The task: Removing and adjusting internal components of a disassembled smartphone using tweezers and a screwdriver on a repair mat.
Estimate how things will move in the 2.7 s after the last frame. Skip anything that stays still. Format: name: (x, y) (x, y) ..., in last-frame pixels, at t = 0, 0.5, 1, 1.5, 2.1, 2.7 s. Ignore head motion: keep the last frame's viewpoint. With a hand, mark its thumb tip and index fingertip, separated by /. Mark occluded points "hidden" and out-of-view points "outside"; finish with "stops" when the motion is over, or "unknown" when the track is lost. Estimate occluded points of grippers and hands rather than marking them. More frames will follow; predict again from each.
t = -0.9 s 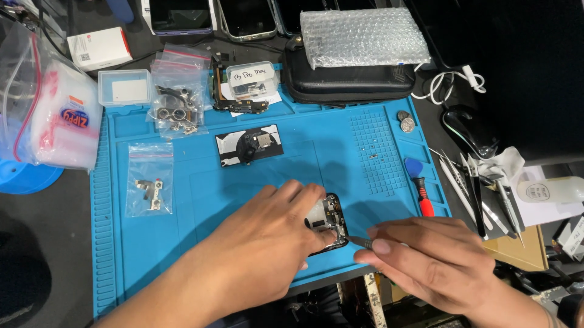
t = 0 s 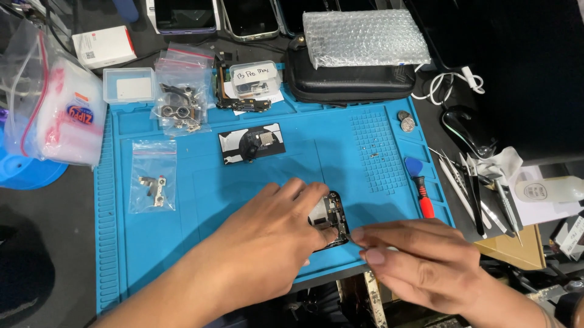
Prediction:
right hand: (370, 268)/(369, 252) (383, 247)/(376, 231) (373, 248)/(382, 230) (375, 249)/(386, 226) (375, 249)/(381, 227) (365, 252)/(376, 235)

